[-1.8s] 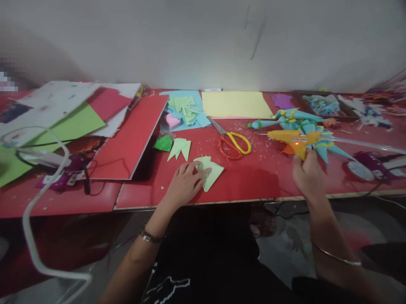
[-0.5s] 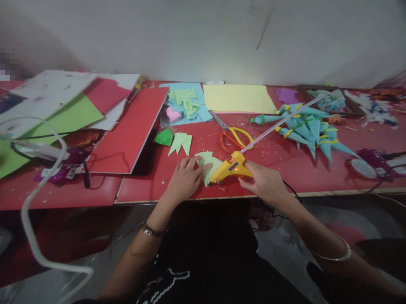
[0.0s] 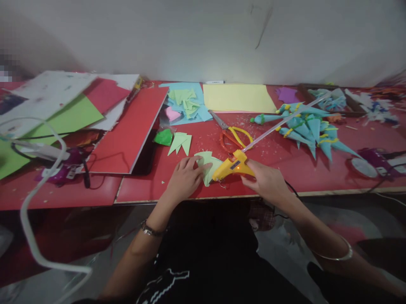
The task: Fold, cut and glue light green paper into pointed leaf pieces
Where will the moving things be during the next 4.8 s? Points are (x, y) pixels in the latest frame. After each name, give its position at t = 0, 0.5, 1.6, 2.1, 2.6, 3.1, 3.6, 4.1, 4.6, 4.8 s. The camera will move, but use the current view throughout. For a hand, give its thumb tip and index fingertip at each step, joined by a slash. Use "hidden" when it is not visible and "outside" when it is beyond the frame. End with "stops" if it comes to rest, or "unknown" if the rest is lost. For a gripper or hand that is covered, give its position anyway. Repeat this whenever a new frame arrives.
yellow hot glue gun: (234, 165) (240, 160) (252, 151) (307, 143) (241, 161) (240, 163) (248, 158) (251, 156) (247, 159) (247, 159)
left hand: (202, 173)/(211, 164) (203, 173)/(211, 164) (203, 173)/(210, 164) (200, 168)/(203, 157) (198, 172)/(210, 166) stops
right hand: (244, 174)/(242, 165) (249, 171)/(247, 160) (257, 163)/(261, 155) (293, 158)/(301, 156) (240, 175)/(249, 162) (247, 173)/(249, 164) (255, 169)/(256, 160) (257, 167)/(258, 158) (256, 169)/(255, 159) (257, 169)/(255, 161)

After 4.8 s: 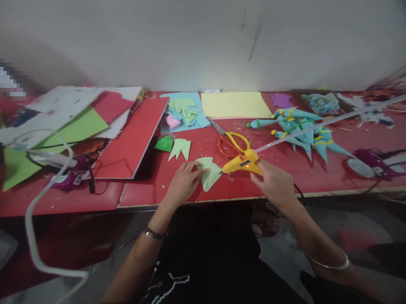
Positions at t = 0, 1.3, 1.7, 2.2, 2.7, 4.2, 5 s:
yellow hot glue gun: (244, 162) (234, 173) (247, 162) (290, 147) (281, 146) stops
light green paper piece: (209, 172) (208, 172) (209, 172) (209, 172) (208, 172) (210, 141) (221, 130)
left hand: (199, 175)/(209, 171) (198, 176)/(209, 170) (199, 175)/(208, 170) (199, 175)/(208, 170) (203, 169)/(200, 156) (208, 134)/(207, 144) (212, 139)/(209, 139)
right hand: (254, 172)/(252, 163) (245, 181)/(242, 172) (254, 172)/(255, 163) (281, 160)/(293, 153) (280, 159)/(285, 152) (213, 142)/(210, 146) (216, 134)/(217, 134)

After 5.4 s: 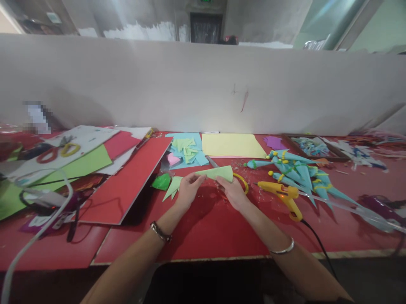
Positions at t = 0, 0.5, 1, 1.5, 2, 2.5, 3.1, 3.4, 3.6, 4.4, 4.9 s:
light green paper piece: (218, 174) (216, 176) (217, 176) (217, 177) (218, 177) (215, 179) (212, 185) (207, 188) (207, 190) (210, 198) (210, 197)
left hand: (206, 175)/(204, 181) (200, 173)/(199, 177) (198, 172)/(198, 177) (198, 173)/(195, 177) (199, 173)/(195, 178) (210, 179)/(207, 185) (209, 179)/(207, 186) (208, 178)/(207, 184) (211, 181)/(207, 187) (218, 190)/(208, 195) (218, 190)/(210, 195)
right hand: (216, 177)/(217, 178) (214, 179)/(217, 187) (214, 180)/(216, 187) (214, 181)/(216, 188) (214, 181)/(216, 187) (211, 184)/(210, 180) (216, 180)/(213, 182) (211, 187)/(211, 189) (211, 187)/(214, 192) (217, 179)/(216, 181) (219, 177)/(217, 179)

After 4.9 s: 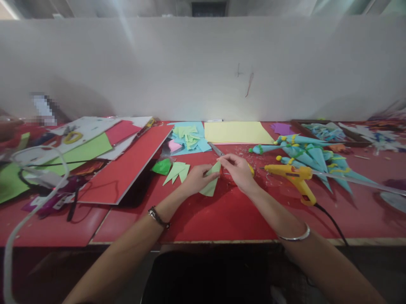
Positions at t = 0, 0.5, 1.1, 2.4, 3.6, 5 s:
light green paper piece: (211, 181) (210, 180) (208, 180) (212, 188) (207, 184) (183, 148)
left hand: (220, 173)/(211, 179) (220, 173)/(214, 178) (219, 171)/(218, 174) (222, 182)/(219, 186) (220, 174)/(215, 180) (196, 151)/(204, 152)
right hand: (220, 159)/(218, 161) (222, 157)/(217, 161) (219, 161)/(221, 164) (225, 154)/(221, 161) (224, 154)/(222, 167) (217, 167)/(213, 169)

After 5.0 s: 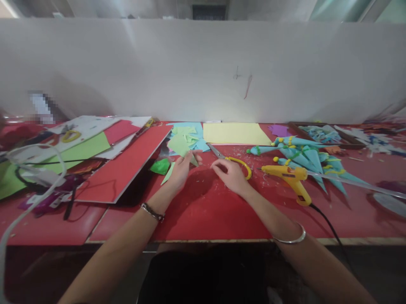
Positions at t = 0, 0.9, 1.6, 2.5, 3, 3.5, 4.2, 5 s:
light green paper piece: (181, 148) (185, 140) (176, 136) (171, 128) (174, 129) (177, 126) (181, 132) (181, 136)
red and yellow handled scissors: (225, 160) (214, 161) (218, 155) (214, 163) (214, 164) (215, 164) (212, 163) (212, 163)
left hand: (194, 152)/(202, 153) (187, 146)/(190, 159) (180, 142)/(182, 146) (177, 133)/(175, 142) (181, 136)/(174, 146) (183, 133)/(173, 146) (187, 138)/(172, 149) (188, 143)/(173, 153)
right hand: (215, 167)/(211, 169) (217, 170)/(217, 162) (212, 165)/(217, 166) (208, 172)/(217, 171) (209, 172)/(221, 175) (210, 171)/(222, 175) (208, 171)/(215, 172) (207, 173)/(216, 174)

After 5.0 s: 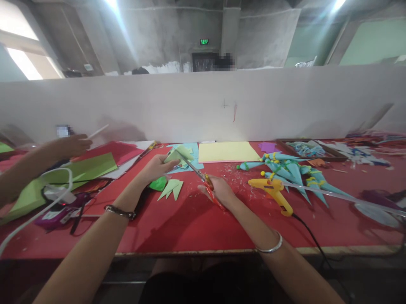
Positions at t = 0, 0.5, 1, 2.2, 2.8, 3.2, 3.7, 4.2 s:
light green paper piece: (176, 157) (178, 160) (175, 163) (179, 154) (194, 175) (198, 179) (203, 190) (201, 185)
left hand: (181, 163)/(170, 171) (180, 166)/(183, 160) (182, 162)/(182, 165) (188, 157)/(187, 155) (204, 175)/(194, 180) (202, 181)/(199, 182) (200, 186)/(205, 187) (202, 187)/(202, 182)
right hand: (199, 188)/(208, 189) (197, 189)/(207, 190) (197, 188)/(207, 191) (207, 190)/(212, 186) (208, 188)/(214, 185) (206, 181)/(204, 172) (197, 201)/(191, 187) (199, 196)/(193, 188)

